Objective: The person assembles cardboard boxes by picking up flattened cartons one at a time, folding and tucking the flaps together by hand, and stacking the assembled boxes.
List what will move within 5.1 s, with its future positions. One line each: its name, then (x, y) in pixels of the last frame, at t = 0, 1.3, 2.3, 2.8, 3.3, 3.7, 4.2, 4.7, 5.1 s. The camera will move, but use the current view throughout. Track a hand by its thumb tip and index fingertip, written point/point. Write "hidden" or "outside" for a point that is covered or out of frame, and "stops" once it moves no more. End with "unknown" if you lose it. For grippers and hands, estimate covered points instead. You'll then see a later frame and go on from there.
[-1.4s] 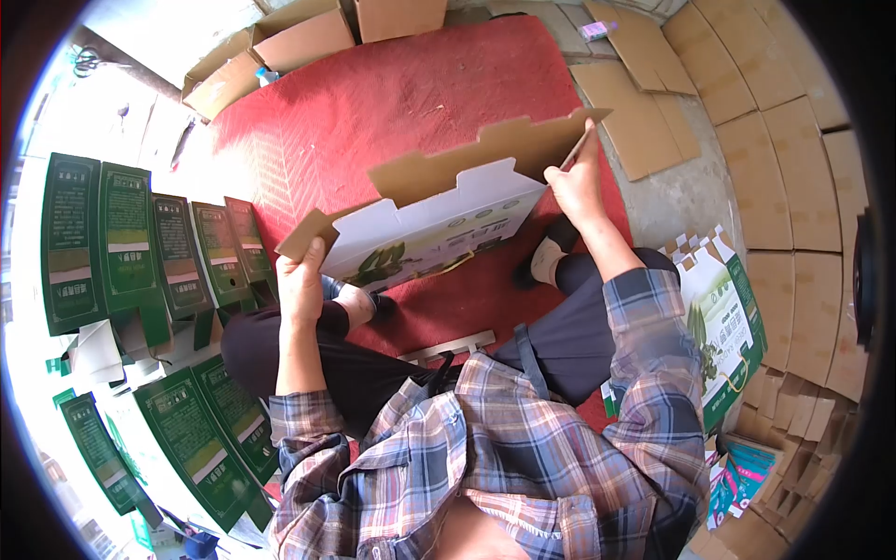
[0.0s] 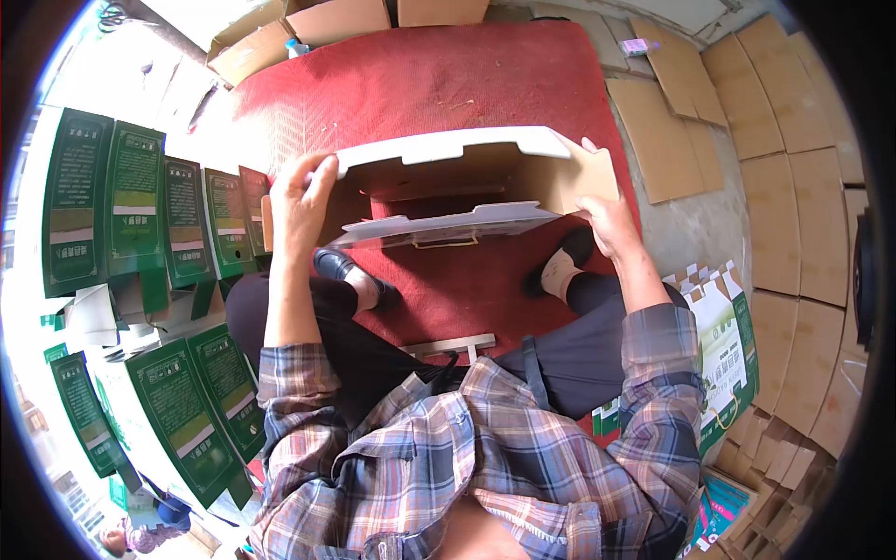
green and white gift box with rope handle: (441, 193) (426, 180) (428, 185) (429, 183) (435, 153) (444, 178) (454, 217) stops
left hand: (339, 162)/(331, 153) (367, 197)/(341, 158) (400, 233)/(389, 194) (306, 171)/(331, 172) (273, 181)/(315, 168) (350, 227)/(350, 211) (358, 217)/(351, 196) (376, 256)/(367, 213) (378, 213)/(372, 201)
right hand: (579, 195)/(583, 142) (531, 161)/(531, 147) (498, 222)/(496, 184) (543, 156)/(533, 183) (591, 143)/(565, 152) (563, 190)/(555, 185) (552, 194)/(545, 172) (533, 191)/(535, 177) (521, 230)/(522, 188)

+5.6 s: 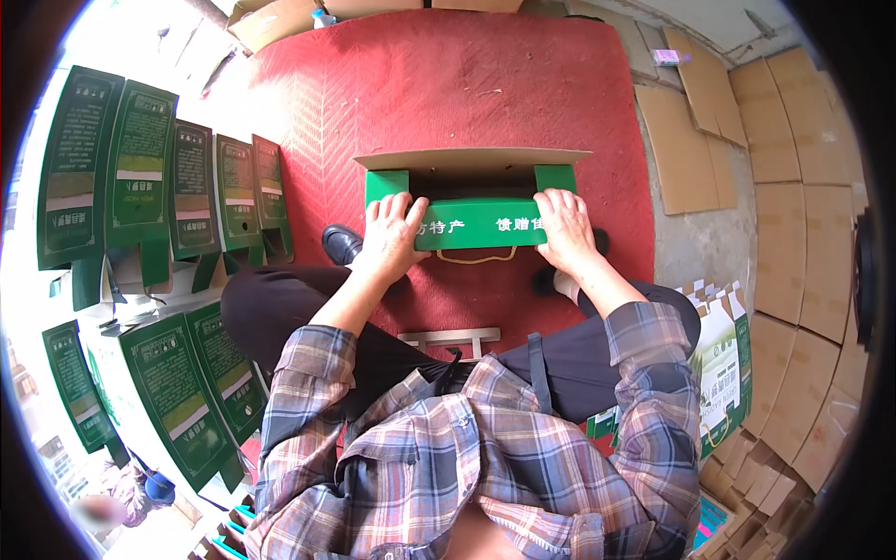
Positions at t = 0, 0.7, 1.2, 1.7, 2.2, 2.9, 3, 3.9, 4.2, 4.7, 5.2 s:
green and white gift box with rope handle: (472, 204) (471, 207) (478, 197) (479, 199) (478, 196) (478, 186) (480, 186) hidden (109, 438) (119, 415) (119, 418)
left hand: (425, 246)/(425, 195) (429, 243)/(432, 193) (429, 251)/(425, 188) (444, 255)/(442, 196) (444, 253)/(444, 196) (456, 237)/(441, 185) (456, 221)/(428, 173) unknown
right hand: (546, 228)/(539, 192) (549, 228)/(539, 190) (522, 243)/(522, 180) unknown

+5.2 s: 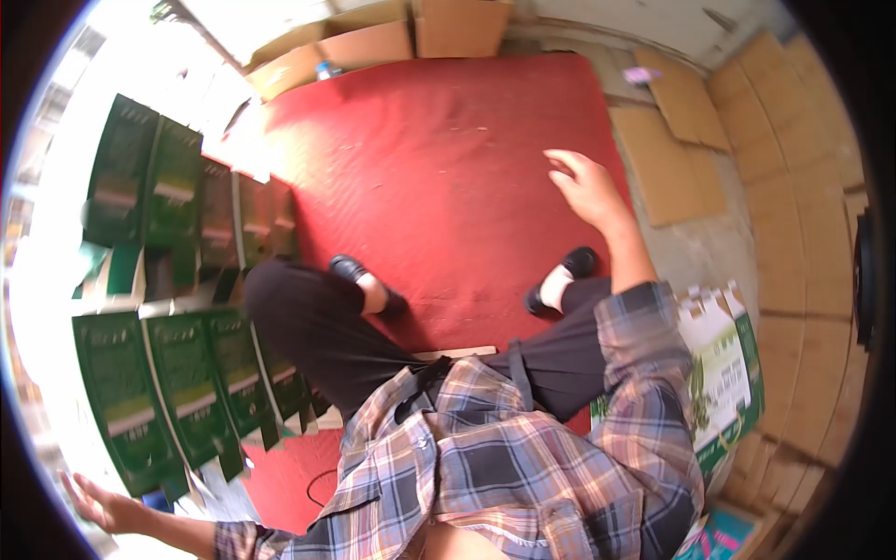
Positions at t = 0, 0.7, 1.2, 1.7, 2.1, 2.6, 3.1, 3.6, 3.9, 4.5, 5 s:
green and white gift box with rope handle: (717, 375) (719, 382) (721, 381) (718, 385) (771, 389) (695, 168) (448, 164) (432, 190) (424, 187) (430, 182) (425, 176)
left hand: (75, 471)/(65, 465) (395, 276)/(402, 260) (398, 274)/(404, 259) (397, 275)/(403, 259) (398, 270)/(405, 253) (361, 206)/(359, 176) (309, 182)/(306, 170) (324, 200)/(323, 189) (327, 205)/(326, 193) (342, 209)/(339, 192) (357, 216)/(326, 176)
right hand: (554, 169)/(549, 150) (679, 359)/(694, 348) (670, 365)/(696, 352) (678, 365)/(685, 351) (786, 369)/(788, 365) (823, 249)/(824, 233) (627, 140)/(619, 127) (576, 145)/(593, 138) (552, 161)/(614, 137) (568, 169)/(560, 136) (552, 157)/(557, 118)

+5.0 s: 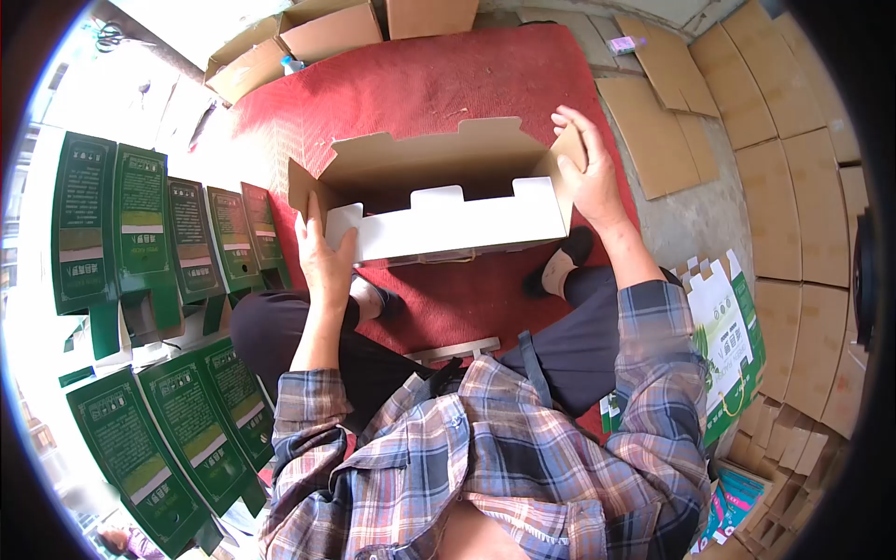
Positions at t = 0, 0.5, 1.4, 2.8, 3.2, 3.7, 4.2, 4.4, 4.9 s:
green and white gift box with rope handle: (441, 196) (435, 207) (438, 214) (450, 197) (453, 211) (456, 212) (446, 213) stops
left hand: (351, 228)/(311, 189) (350, 238)/(357, 219) (376, 220)/(354, 170) (331, 225)/(350, 229) (344, 226)/(348, 221) (371, 243)/(355, 212) (381, 265)/(351, 193) (384, 268)/(355, 192) (375, 266)/(359, 211)
right hand: (561, 152)/(565, 110) (519, 152)/(526, 112) (502, 195)/(511, 150) (553, 204)/(548, 194) (550, 207)/(543, 203) (564, 182)/(554, 181) (553, 211)/(552, 170) (541, 214)/(540, 169) (515, 191)/(523, 175)

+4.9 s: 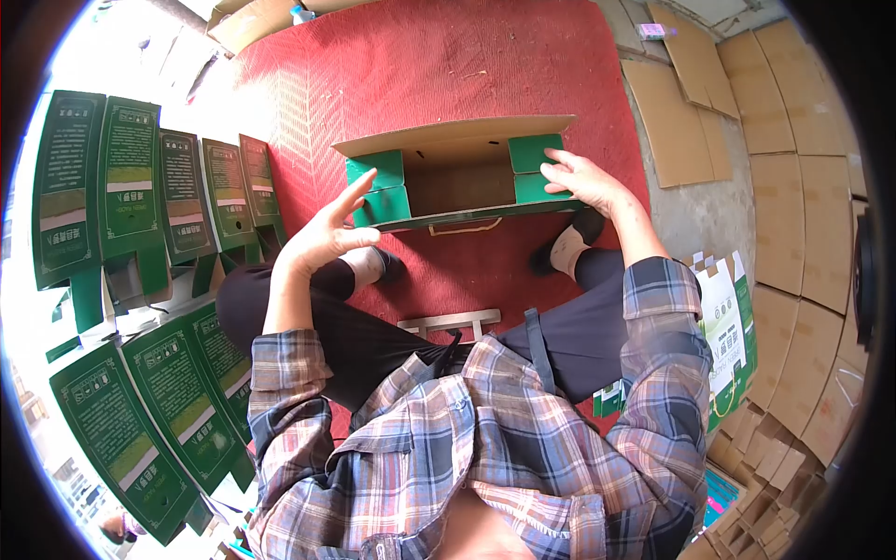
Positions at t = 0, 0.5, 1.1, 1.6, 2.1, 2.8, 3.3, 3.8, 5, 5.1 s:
green and white gift box with rope handle: (459, 176) (457, 179) (457, 176) (457, 179) (456, 179) (450, 171) (432, 173) (348, 56) (316, 119) (314, 125)
left hand: (384, 229)/(368, 168) (385, 198)/(380, 161) (408, 228)/(406, 175) (415, 229)/(407, 168) (488, 224)/(481, 159) (422, 237)/(417, 177) (423, 205)/(394, 172) (314, 112)/(337, 108) (356, 134)/(363, 134) (352, 138)/(360, 139)
right hand: (541, 162)/(547, 146) (539, 202)/(538, 151) (541, 200)/(529, 164) (534, 212)/(524, 155) (515, 215)/(514, 153) (521, 216)/(508, 152) (540, 167)/(539, 102) (572, 108)/(582, 80) (394, 75)/(415, 72) (385, 86)/(408, 76)

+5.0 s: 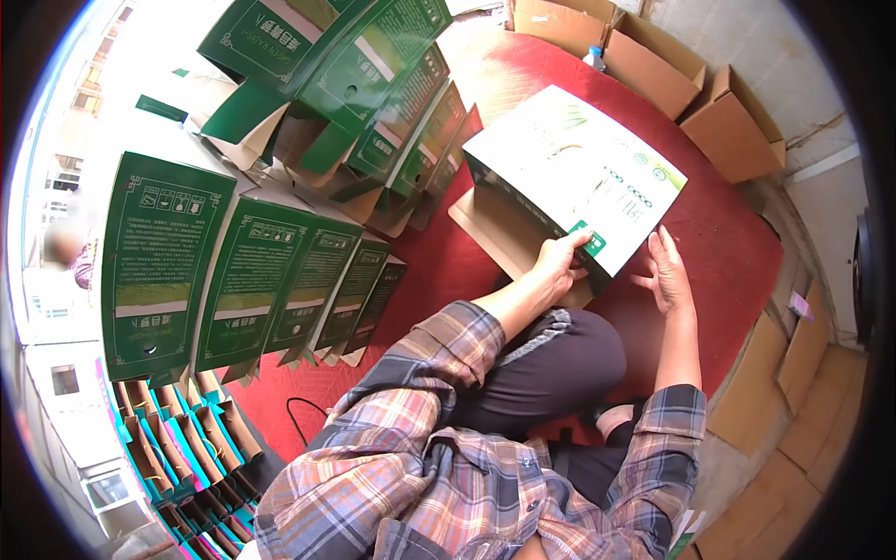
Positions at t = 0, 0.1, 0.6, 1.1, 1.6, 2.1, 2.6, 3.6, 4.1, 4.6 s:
green and white gift box with rope handle: (162, 263) (162, 263) (162, 263) (162, 263) (148, 247) (138, 247) (126, 217) (139, 203) stops
green and white gift box with rope handle: (571, 182) (563, 182) (560, 200) (555, 215) (554, 214) (554, 213) (554, 214) (556, 209) (591, 185) (349, 298)
stack of green and white gift boxes: (301, 283) (301, 283) (301, 283) (301, 285) (306, 284) (287, 273) (253, 245) (257, 230) stops
left hand: (589, 228)/(589, 229) (582, 226)/(583, 229) (571, 253)/(575, 259) (404, 310)/(387, 284) (400, 314)/(383, 286) (380, 299)/(363, 275) (352, 273)/(333, 252) (522, 218)/(521, 224) (554, 231)/(545, 207) (304, 396)/(276, 344)
right hand: (661, 229)/(661, 223) (647, 226)/(653, 220) (609, 235)/(637, 217) (607, 251)/(623, 239) (608, 251)/(625, 237) (607, 252)/(624, 239) (608, 253)/(626, 239) (606, 260)/(632, 244) (679, 261)/(675, 249) (667, 313)/(671, 280)

